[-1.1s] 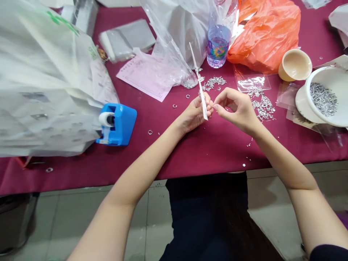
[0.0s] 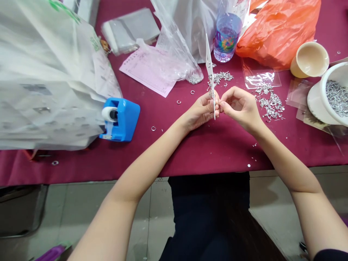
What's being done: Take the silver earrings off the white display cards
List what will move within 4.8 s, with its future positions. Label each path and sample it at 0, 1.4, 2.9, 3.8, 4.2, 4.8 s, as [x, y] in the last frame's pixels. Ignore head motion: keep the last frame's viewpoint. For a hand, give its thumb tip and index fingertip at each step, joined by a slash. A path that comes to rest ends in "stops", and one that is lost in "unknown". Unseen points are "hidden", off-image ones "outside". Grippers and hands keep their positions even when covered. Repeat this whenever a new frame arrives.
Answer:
white earring display card: [210, 76] [208, 85] [232, 68] [299, 34] [280, 47] [266, 55]
left hand: [222, 103]/[214, 103] [228, 100]/[215, 101] [230, 87]/[217, 82] [215, 81]/[217, 83] [217, 73]/[217, 75] [206, 100]/[211, 99]
right hand: [216, 106]/[222, 105] [219, 108]/[220, 111] [241, 93]/[230, 89] [282, 62]/[273, 54] [265, 69]/[262, 64] [256, 74]/[252, 67]

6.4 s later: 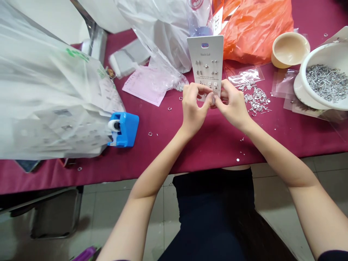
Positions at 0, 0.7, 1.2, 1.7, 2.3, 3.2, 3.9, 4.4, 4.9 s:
white earring display card: [207, 67] [204, 69] [206, 67] [202, 69] [204, 72] [287, 15] [270, 23] [270, 36] [231, 63]
left hand: [209, 91]/[210, 92] [211, 93]/[207, 96] [213, 96]/[208, 99] [211, 95]/[207, 97] [206, 97]/[212, 97] [235, 106]/[235, 105] [229, 106]/[231, 109] [217, 97]/[219, 96] [212, 100]/[206, 97]

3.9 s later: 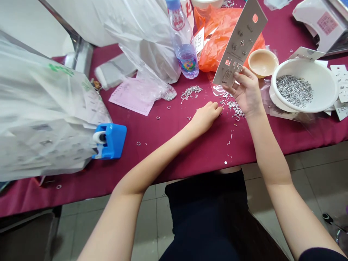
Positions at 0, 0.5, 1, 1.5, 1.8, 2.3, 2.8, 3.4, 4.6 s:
white earring display card: [239, 45] [239, 56] [208, 78] [203, 79] [202, 83] [203, 82] [197, 91] [263, 47] [249, 61]
left hand: [215, 112]/[217, 115] [202, 105]/[204, 104] [194, 109]/[191, 106] [195, 108]/[190, 107] [197, 112]/[190, 111] [197, 113]/[188, 110] [193, 108]/[189, 103] [214, 113]/[217, 113] [205, 104]/[204, 103]
right hand: [233, 70]/[229, 72] [219, 85]/[216, 85] [199, 108]/[200, 105] [194, 113]/[198, 106] [195, 115]/[198, 108] [194, 116]/[198, 108] [194, 114]/[198, 105] [250, 74]/[248, 65] [226, 83]/[231, 82]

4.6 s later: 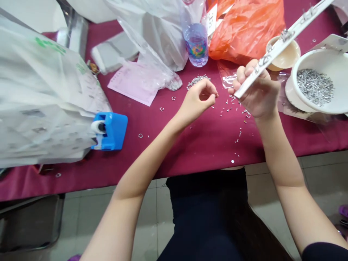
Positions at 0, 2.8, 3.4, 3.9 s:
white earring display card: [283, 45] [213, 105] [217, 101] [195, 89]
left hand: [215, 97]/[214, 95] [206, 118]/[198, 122] [206, 120]/[198, 122] [183, 89]/[184, 94]
right hand: [249, 73]/[251, 72] [192, 116]/[207, 114] [196, 120]/[207, 115] [199, 106]/[204, 97]

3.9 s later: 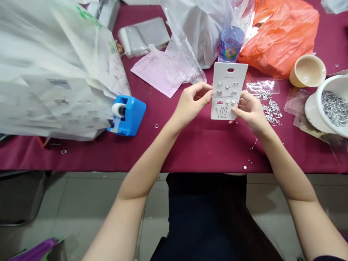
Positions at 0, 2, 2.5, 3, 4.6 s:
large translucent white bag of cards: [54, 73] hidden outside outside [27, 63]

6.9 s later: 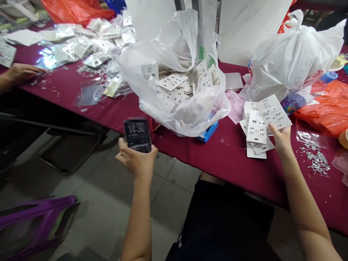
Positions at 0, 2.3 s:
white earring display card: [273, 113] [310, 138]
right hand: [268, 124]/[275, 118] [313, 148]/[334, 145]

